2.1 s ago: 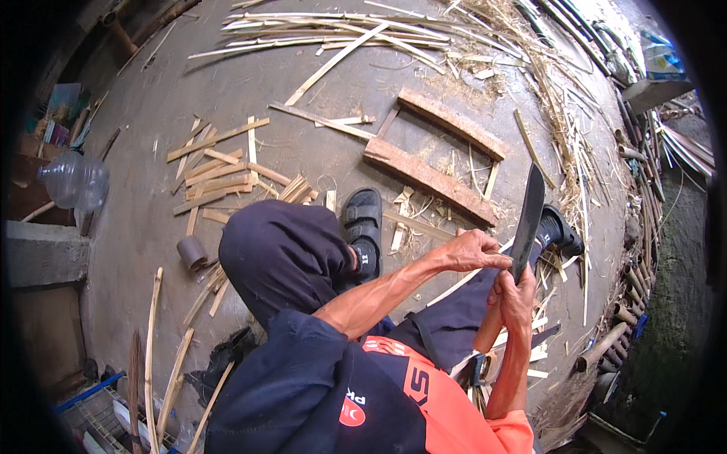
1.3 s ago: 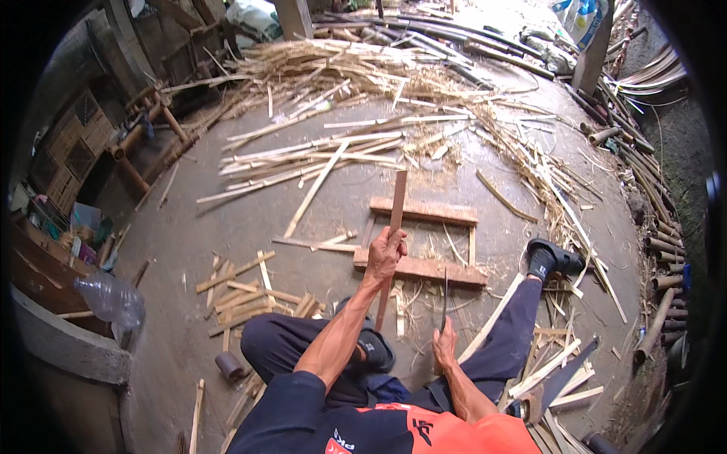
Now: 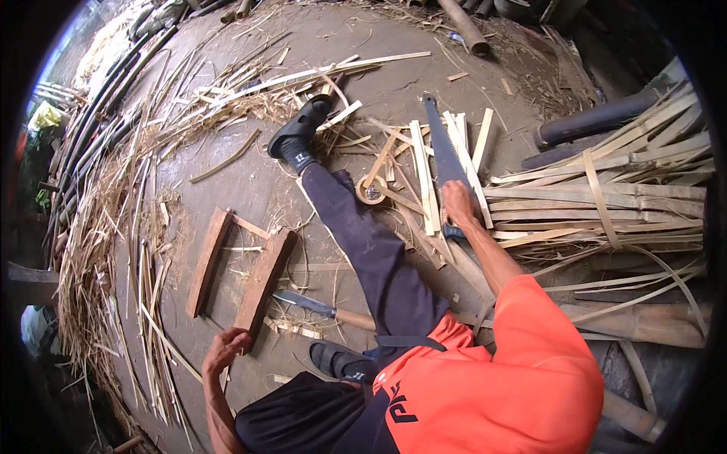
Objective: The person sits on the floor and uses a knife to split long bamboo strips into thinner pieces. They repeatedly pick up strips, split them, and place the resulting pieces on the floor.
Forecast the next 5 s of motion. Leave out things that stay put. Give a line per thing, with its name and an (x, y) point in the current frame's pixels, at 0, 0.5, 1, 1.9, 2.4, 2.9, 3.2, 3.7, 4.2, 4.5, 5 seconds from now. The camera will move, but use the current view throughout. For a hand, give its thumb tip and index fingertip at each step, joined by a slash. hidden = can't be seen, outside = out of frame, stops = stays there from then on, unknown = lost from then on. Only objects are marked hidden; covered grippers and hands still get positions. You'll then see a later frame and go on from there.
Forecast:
wide pale bamboo strip: (424, 176) (412, 158) (341, 232) (338, 229) (342, 228) (266, 262) (257, 323) (241, 337) (214, 366) (150, 377) (161, 328)
long pale bamboo strip: (170, 344) (170, 344) (170, 344) (170, 344) (174, 346) (247, 328) (247, 330) (239, 335) (218, 365) (156, 372) (164, 325)
narrow bamboo slat: (229, 372) (229, 372) (229, 372) (229, 372) (237, 370) (221, 373) (225, 387) stops
left hand: (242, 332)/(244, 333) (220, 335)/(226, 335) (203, 327)/(206, 322) (245, 379)/(240, 379) (217, 380)/(213, 380) (253, 380)/(249, 380) (249, 389)/(246, 390) (242, 416)/(239, 416) (218, 435)/(201, 442) (160, 376)/(159, 364) (186, 328)/(190, 329)
right hand: (446, 189)/(451, 186) (414, 168)/(417, 163) (337, 240)/(349, 231) (349, 246)/(354, 228) (355, 249)/(359, 242) (290, 275)/(283, 261) (266, 304)/(256, 304) (249, 324)/(239, 323) (241, 331)/(226, 326) (224, 351)/(207, 346) (234, 327)/(221, 320)

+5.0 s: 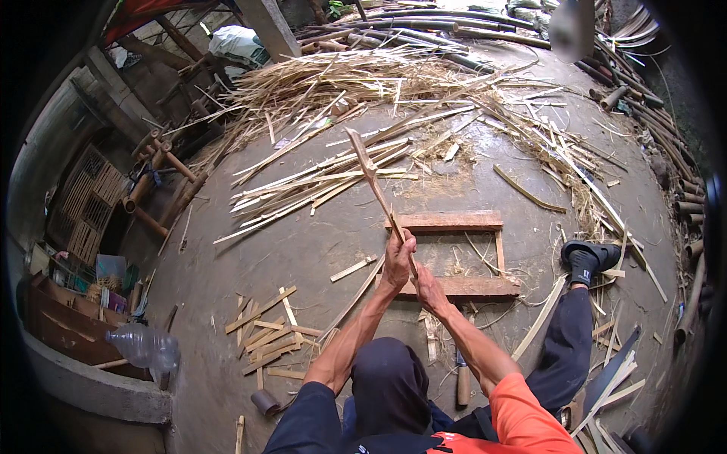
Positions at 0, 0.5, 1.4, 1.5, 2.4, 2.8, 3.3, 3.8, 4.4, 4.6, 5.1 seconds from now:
large knife with wooden handle: (461, 363) (461, 363) (461, 363) (461, 363) (461, 363) (461, 363) (461, 363) (462, 362) (431, 284) (442, 245) (450, 240)
wide pale bamboo strip: (384, 204) (375, 224) (414, 207) (427, 202) (400, 219) (394, 201) (441, 227) (415, 293) (375, 304) stops
long pale bamboo strip: (384, 204) (376, 224) (416, 213) (430, 208) (406, 223) (396, 206) (445, 245) (406, 293) (369, 297) stops
left hand: (412, 239)/(411, 243) (407, 241)/(405, 254) (436, 242)/(431, 240) (441, 249)/(436, 244) (424, 275)/(429, 261) (448, 288)/(451, 272) (413, 276)/(416, 279) (391, 306)/(390, 312) (390, 298)/(387, 305) stops
right hand: (414, 278)/(414, 263) (404, 258)/(409, 223) (417, 235)/(420, 220) (425, 232)/(427, 217) (416, 249)/(415, 228) (410, 244)/(416, 216) (430, 241)/(440, 235) (454, 389)/(460, 385) (439, 309)/(447, 304) (439, 286)/(449, 283) (441, 285)/(450, 284)

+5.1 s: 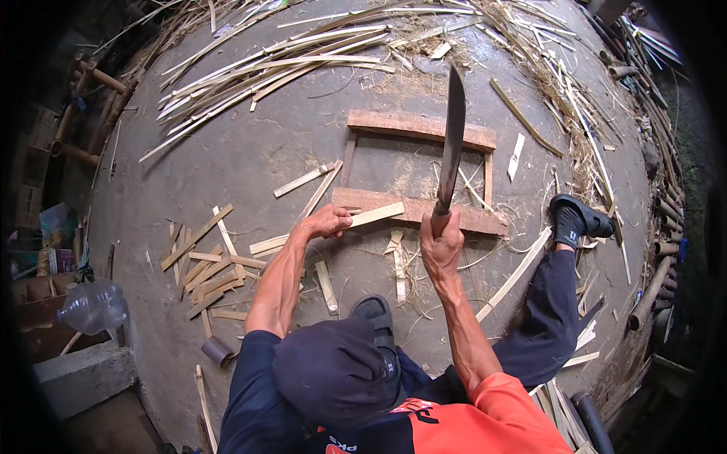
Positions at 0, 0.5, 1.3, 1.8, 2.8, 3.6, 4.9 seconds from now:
large knife with wooden handle: (450, 165) (461, 255) (540, 249) (638, 304) (523, 361) (557, 396) (571, 388)
wide pale bamboo strip: (329, 227) (345, 237) (433, 211) (468, 156) (451, 275) (484, 299) (446, 263)
long pale bamboo strip: (327, 232) (346, 258) (350, 327) stops
left hand: (351, 220)/(346, 228) (354, 247)/(356, 244) (392, 251)/(395, 253) (450, 204)/(445, 187) (463, 287)/(462, 282) (487, 307)/(480, 303) (442, 279)/(449, 265)
right hand: (427, 219)/(438, 220) (433, 274)/(440, 272) (456, 219)/(465, 217) (507, 210)/(507, 208) (471, 306)/(469, 302) (499, 341)/(496, 326) (526, 331)/(525, 325)

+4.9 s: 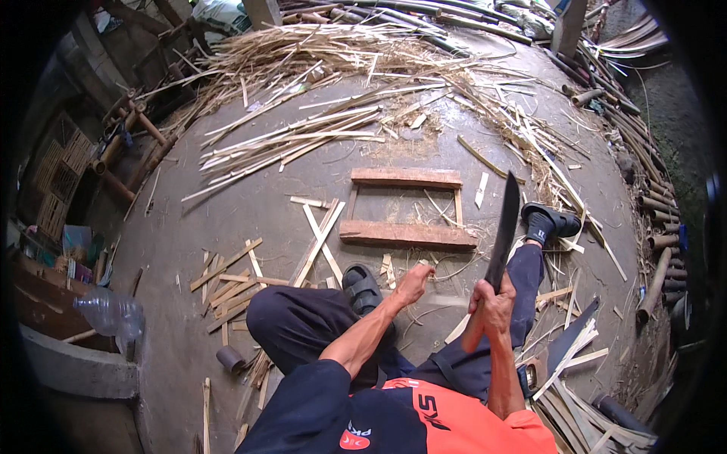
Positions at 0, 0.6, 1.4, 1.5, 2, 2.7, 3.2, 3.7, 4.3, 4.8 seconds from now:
large knife with wooden handle: (498, 259) (508, 288) (506, 216) (444, 239) (466, 230) (492, 220) (496, 243) (413, 259) (392, 239) (412, 234)
wide pale bamboo strip: (429, 270) (442, 292) (426, 248) (434, 245) (422, 276) (401, 277) (390, 255) (355, 214) (392, 219) (397, 215)
left hand: (428, 284)/(432, 272) (414, 293)/(413, 288) (442, 245)/(447, 255) (438, 239)/(443, 250) (432, 268)/(435, 278) (417, 273)/(420, 282) (401, 257)/(407, 253) (386, 217)/(382, 207) (379, 211)/(373, 214) (388, 210)/(384, 212)
right hand: (483, 278)/(482, 275) (495, 311)/(508, 281) (505, 228)/(504, 225) (471, 242)/(469, 237) (500, 220)/(499, 220) (503, 247)/(503, 249) (492, 265)/(493, 259) (413, 280)/(419, 257) (399, 253)/(408, 251) (410, 250)/(417, 247)

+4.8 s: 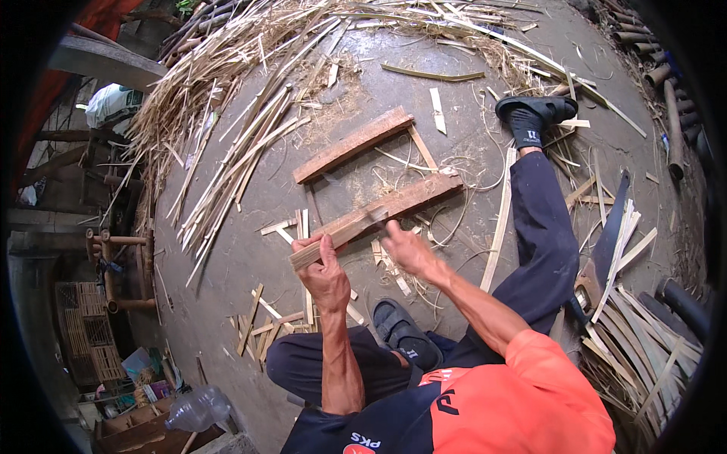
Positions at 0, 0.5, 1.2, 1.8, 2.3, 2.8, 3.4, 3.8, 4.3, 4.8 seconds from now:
large knife with wooden handle: (381, 222) (393, 220) (354, 228) (353, 223) (396, 228) (404, 226) (363, 221) (370, 213) (400, 209) (442, 152)
wide pale bamboo strip: (338, 236) (328, 237) (336, 236) (332, 242) (330, 240) (317, 239) (333, 248) (331, 242) (330, 245) (393, 230)
left hand: (324, 238)/(323, 241) (307, 236)/(310, 241) (310, 239)/(315, 241) (301, 248)/(308, 248) (297, 247)/(306, 246) (319, 226)/(318, 225) (334, 239)/(335, 240) (339, 232)/(339, 236) (330, 238)/(332, 239) (382, 312)/(389, 290)
right hand: (387, 242)/(393, 233) (401, 248)/(408, 245) (371, 260)/(380, 248) (379, 255)/(388, 248) (404, 245)/(410, 240) (420, 256)/(423, 244) (379, 246)/(393, 245) (389, 233)/(402, 232) (402, 231)/(414, 232) (414, 191)/(426, 177)

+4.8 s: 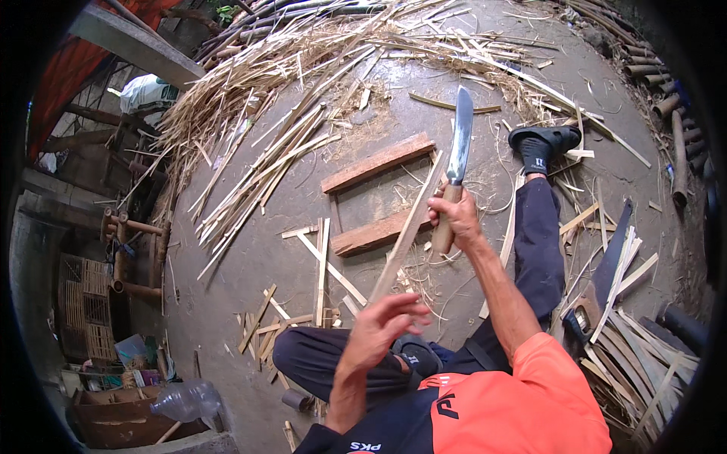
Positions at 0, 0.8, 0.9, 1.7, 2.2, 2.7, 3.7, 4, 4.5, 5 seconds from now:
large knife with wooden handle: (457, 168) (481, 147) (463, 156) (418, 172) (370, 210) (473, 113) (389, 196) (391, 203) (354, 223) (360, 237)
wide pale bamboo strip: (409, 233) (385, 253) (366, 262) (370, 280) (361, 283) (348, 307) (325, 231) (352, 204) (339, 227) (344, 237)
left hand: (394, 296)/(402, 279) (390, 277)/(400, 271) (372, 275)/(378, 266) (382, 304)/(385, 284) (355, 244)/(374, 243) (342, 270)/(358, 261) (319, 223)/(324, 214) (343, 218)/(339, 214) (329, 222)/(328, 221) (332, 234)/(331, 232)
right hand: (430, 200)/(442, 189) (484, 182)/(483, 177) (489, 185)/(489, 180) (440, 230)/(449, 221) (383, 229)/(391, 218) (490, 142)/(489, 136) (393, 244)/(404, 237) (386, 252)/(398, 242) (372, 261)/(387, 250) (383, 273)/(392, 263)

